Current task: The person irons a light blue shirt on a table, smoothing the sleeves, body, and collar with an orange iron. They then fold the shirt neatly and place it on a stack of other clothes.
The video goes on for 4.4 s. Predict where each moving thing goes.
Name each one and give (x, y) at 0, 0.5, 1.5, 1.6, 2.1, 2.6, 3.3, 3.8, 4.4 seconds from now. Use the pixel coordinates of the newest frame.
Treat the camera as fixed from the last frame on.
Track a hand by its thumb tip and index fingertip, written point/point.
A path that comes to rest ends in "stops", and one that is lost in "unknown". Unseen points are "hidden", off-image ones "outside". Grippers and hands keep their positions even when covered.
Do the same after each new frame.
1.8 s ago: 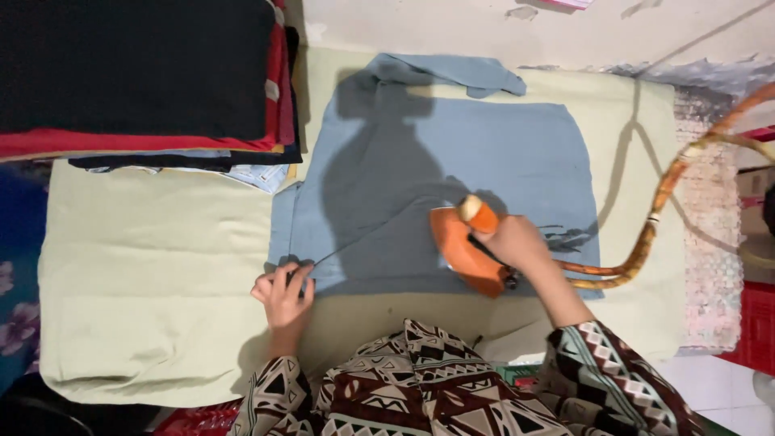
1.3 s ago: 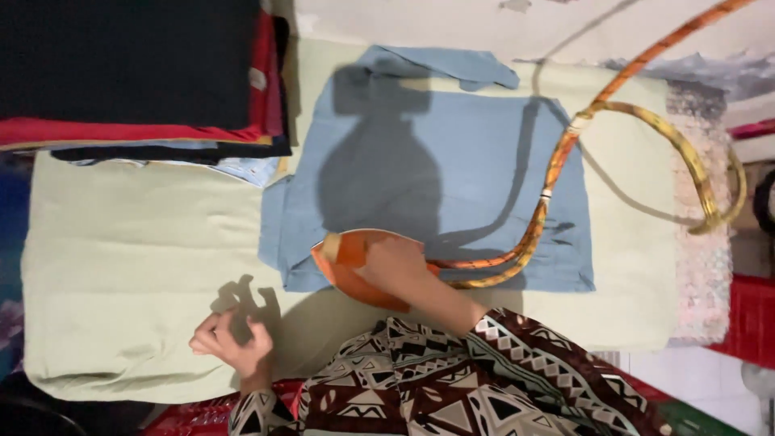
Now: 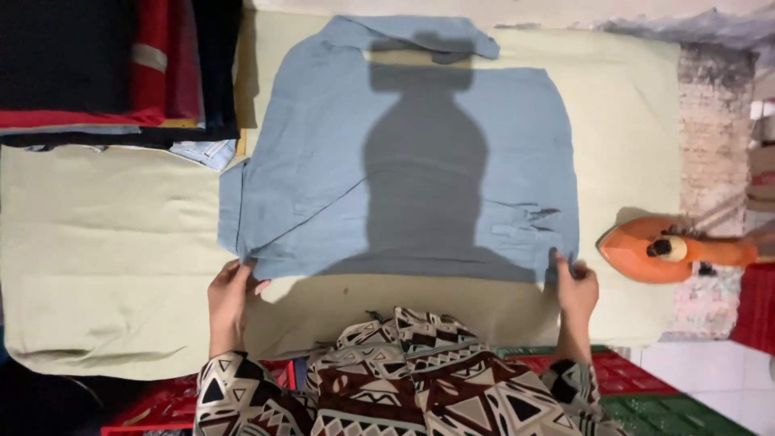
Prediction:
light blue shirt: (409, 170) (410, 184) (410, 189) (410, 190) (411, 200) (415, 206) (401, 229) (395, 234) (396, 235)
left hand: (253, 269)/(246, 265) (242, 304)/(238, 293) (362, 205)/(358, 208) (359, 199)/(354, 199) (303, 89)/(289, 80) (304, 78)/(304, 75) (298, 197)/(293, 193) (289, 173)/(283, 179) (283, 180)/(279, 176)
right hand: (555, 260)/(571, 272) (572, 282)/(579, 284) (549, 239)/(547, 230) (546, 235)/(547, 222) (530, 91)/(532, 74) (551, 118)/(545, 108) (533, 252)/(528, 239) (527, 163)/(530, 163) (521, 189)/(521, 160)

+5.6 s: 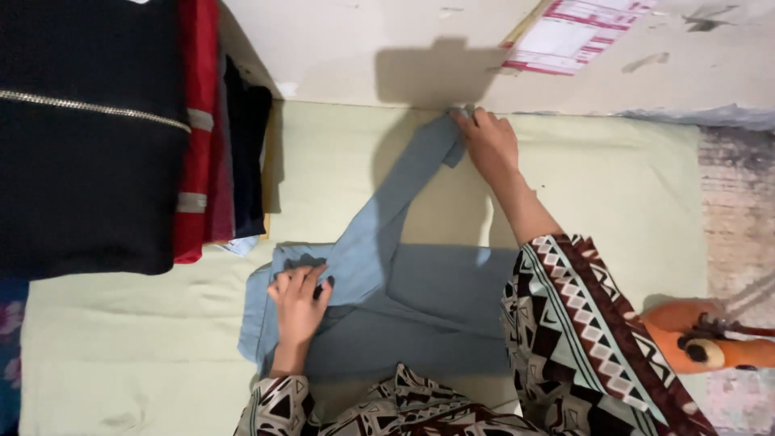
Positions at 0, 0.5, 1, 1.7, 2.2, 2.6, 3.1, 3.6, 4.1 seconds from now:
light blue shirt: (406, 305) (424, 329) (433, 340) (422, 322) (421, 320) (425, 316) (431, 320) (433, 323) (427, 319)
left hand: (322, 282)/(323, 267) (331, 330)/(331, 335) (321, 341)/(324, 348) (345, 291)/(344, 283) (330, 290)/(330, 280) (427, 324)/(432, 300) (481, 334)/(479, 296) stops
right hand: (472, 130)/(467, 124) (602, 363)/(598, 355) outside (553, 287)/(557, 291) (586, 317)/(587, 310) (557, 340)/(558, 327) (566, 312)/(573, 314) (637, 358)/(639, 346) (582, 330)/(584, 321)

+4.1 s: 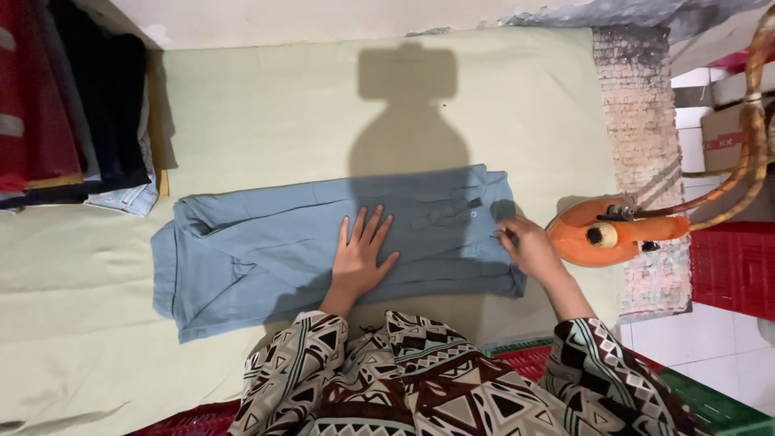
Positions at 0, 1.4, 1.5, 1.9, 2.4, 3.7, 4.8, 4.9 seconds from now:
orange steam iron: (598, 233) (359, 223) (352, 219) (353, 221) (351, 221) (499, 224) (571, 217) (571, 217)
left hand: (399, 251)/(393, 216) (187, 221)/(189, 202) (189, 218)/(188, 200) (153, 211)/(158, 211) (185, 231)/(170, 206) (152, 308)/(145, 292) (470, 235)/(464, 204) (473, 230)/(464, 204)
right hand: (501, 236)/(501, 228) (334, 203)/(370, 198) (318, 199)/(356, 196) (330, 209)/(360, 195) (325, 206)/(357, 195) (504, 197)/(524, 217) (483, 247)/(491, 243) (489, 250)/(486, 247)

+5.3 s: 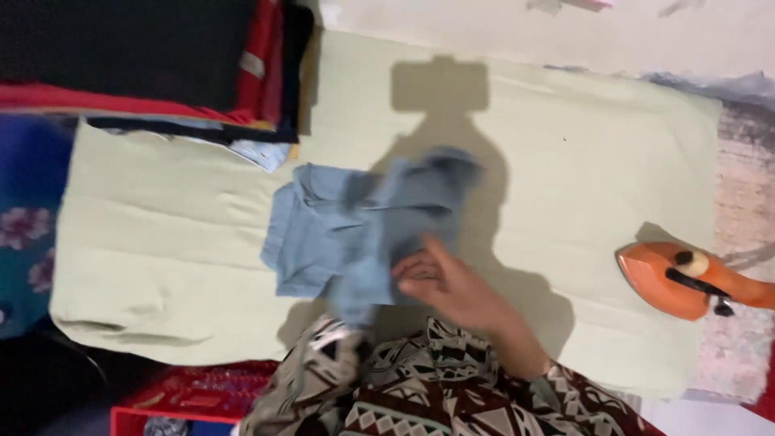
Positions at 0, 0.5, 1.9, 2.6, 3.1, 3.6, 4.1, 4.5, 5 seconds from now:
light blue shirt: (369, 236) (352, 236) (444, 272) (438, 266) (432, 273) stops
orange steam iron: (670, 279) (670, 279) (672, 280) (613, 262) (398, 226) (573, 266) (568, 302) (373, 291) (553, 325)
left hand: (429, 228)/(441, 217) (274, 234)/(293, 231) (397, 247)/(400, 241) (381, 206)/(376, 203) (289, 240)/(280, 230) (327, 280)/(326, 269) (394, 307)/(388, 270) (268, 302)/(250, 271) (285, 281)/(270, 247)
right hand: (410, 283)/(410, 257) (411, 249)/(436, 234) (684, 289)/(717, 257) (626, 248)/(641, 257) (381, 215)/(408, 206) (570, 269)/(598, 242) (575, 298)/(594, 296) (367, 315)/(382, 300) (545, 351)/(575, 315)

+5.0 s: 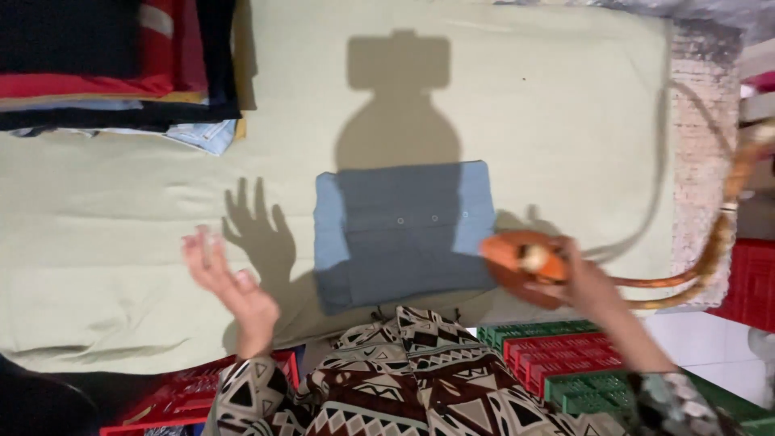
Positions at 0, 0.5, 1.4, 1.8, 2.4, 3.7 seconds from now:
light blue shirt: (404, 235) (404, 235) (454, 227) (439, 213) (444, 210) (446, 213)
orange steam iron: (530, 266) (595, 265) stops
left hand: (244, 265)/(220, 231) (373, 240)/(370, 210) (365, 170)/(399, 169) (375, 148)/(391, 157) (404, 160)/(376, 145) (392, 143)/(391, 138)
right hand: (525, 292)/(550, 252) (504, 268)/(526, 241) (489, 318)/(442, 304) (498, 224)/(497, 208) (484, 165)/(500, 162) (513, 155)/(522, 141)

